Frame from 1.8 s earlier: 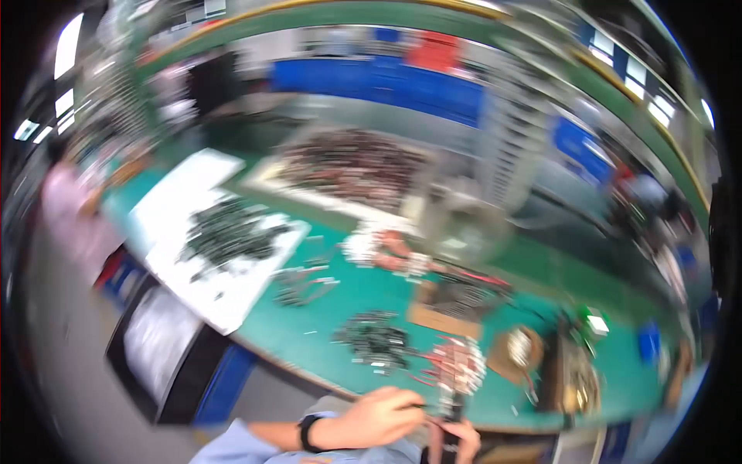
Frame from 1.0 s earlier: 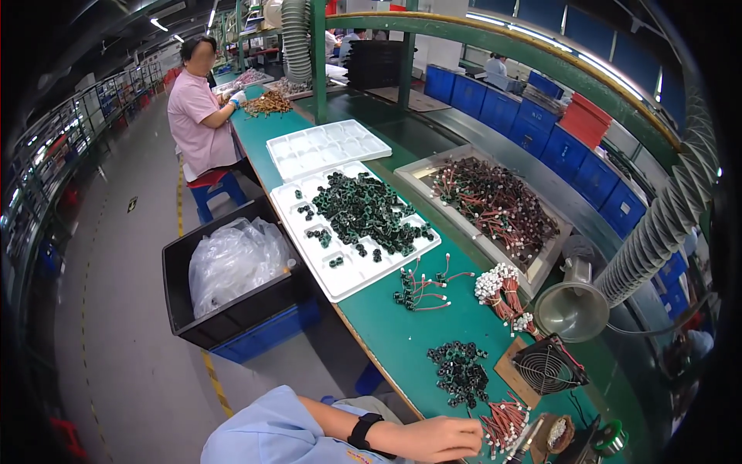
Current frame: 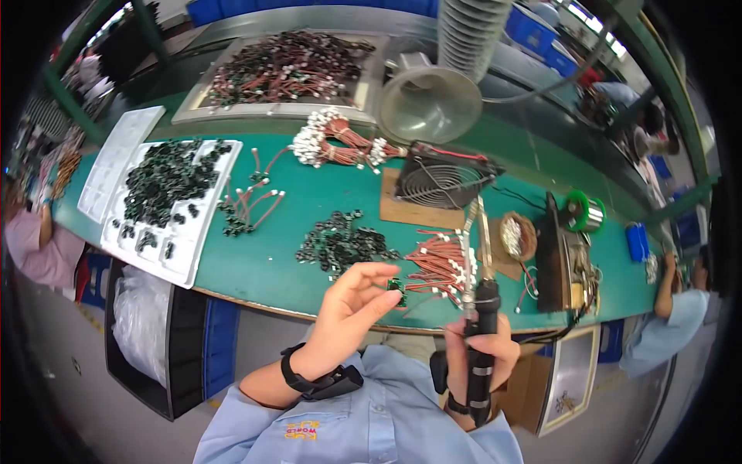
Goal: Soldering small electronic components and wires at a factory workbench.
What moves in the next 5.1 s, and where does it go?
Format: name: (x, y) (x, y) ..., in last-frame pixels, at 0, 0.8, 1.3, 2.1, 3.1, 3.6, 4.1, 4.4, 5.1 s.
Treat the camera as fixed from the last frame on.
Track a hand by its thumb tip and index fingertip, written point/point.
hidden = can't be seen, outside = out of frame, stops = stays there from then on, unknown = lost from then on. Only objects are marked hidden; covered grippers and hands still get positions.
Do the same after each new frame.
black soldering iron with solder feed tube: (482, 316) (449, 307) (441, 306) stops
small green circuit board with red wires: (395, 290) (404, 312) (401, 310) hidden (399, 310) stops
left hand: (394, 295)/(398, 271) (393, 304)/(409, 290) (388, 304)/(403, 287) unknown
right hand: (454, 326)/(487, 329) (416, 330)/(443, 317) (407, 333)/(436, 316) (408, 331)/(438, 313) stops

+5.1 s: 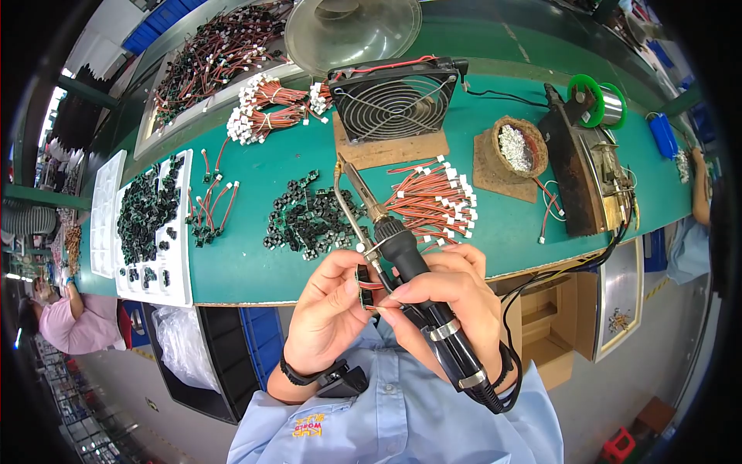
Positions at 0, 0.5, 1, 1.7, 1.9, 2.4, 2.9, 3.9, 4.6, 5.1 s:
black soldering iron with solder feed tube: (414, 270) (416, 272) (416, 273) (425, 272) (432, 258) (465, 253) (457, 322) (452, 323) (451, 328) (452, 330)
small green circuit board with red wires: (365, 287) (365, 290) (367, 292) (373, 293) (376, 281) (368, 263) (346, 235) (352, 243) stops
left hand: (345, 285)/(358, 254) (344, 287)/(359, 258) (346, 288)/(360, 261) (358, 290)/(376, 274) (367, 282)/(377, 271) (363, 261)/(373, 257) (345, 240)/(347, 234) (354, 252)/(349, 240) (356, 246)/(345, 247) (356, 250)/(346, 246)
right hand: (388, 310)/(403, 290) (386, 311)/(406, 291) (385, 312)/(406, 291) (395, 310)/(418, 288) (400, 299)/(425, 276) (424, 290)/(460, 259) (442, 357)/(465, 329) (443, 358)/(461, 329) (439, 360)/(460, 332) (446, 367)/(468, 334)

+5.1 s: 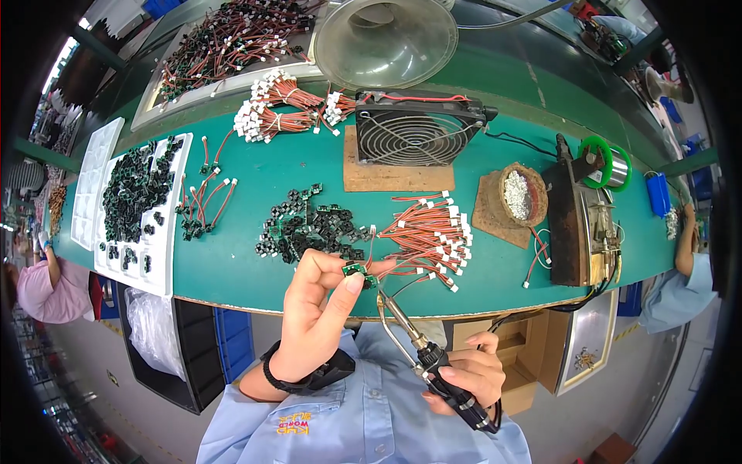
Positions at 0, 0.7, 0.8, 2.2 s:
black soldering iron with solder feed tube: (434, 361) (494, 303) (489, 305) (455, 298)
small green circuit board with red wires: (359, 274) (271, 254) (243, 249) (195, 221)
left hand: (356, 278)/(346, 272) (265, 258)/(272, 247) (235, 250)/(242, 240) (393, 330)/(391, 310)
right hand: (423, 393)/(450, 367) (469, 309)/(486, 291) (460, 313)/(474, 297) (409, 320)/(439, 307)

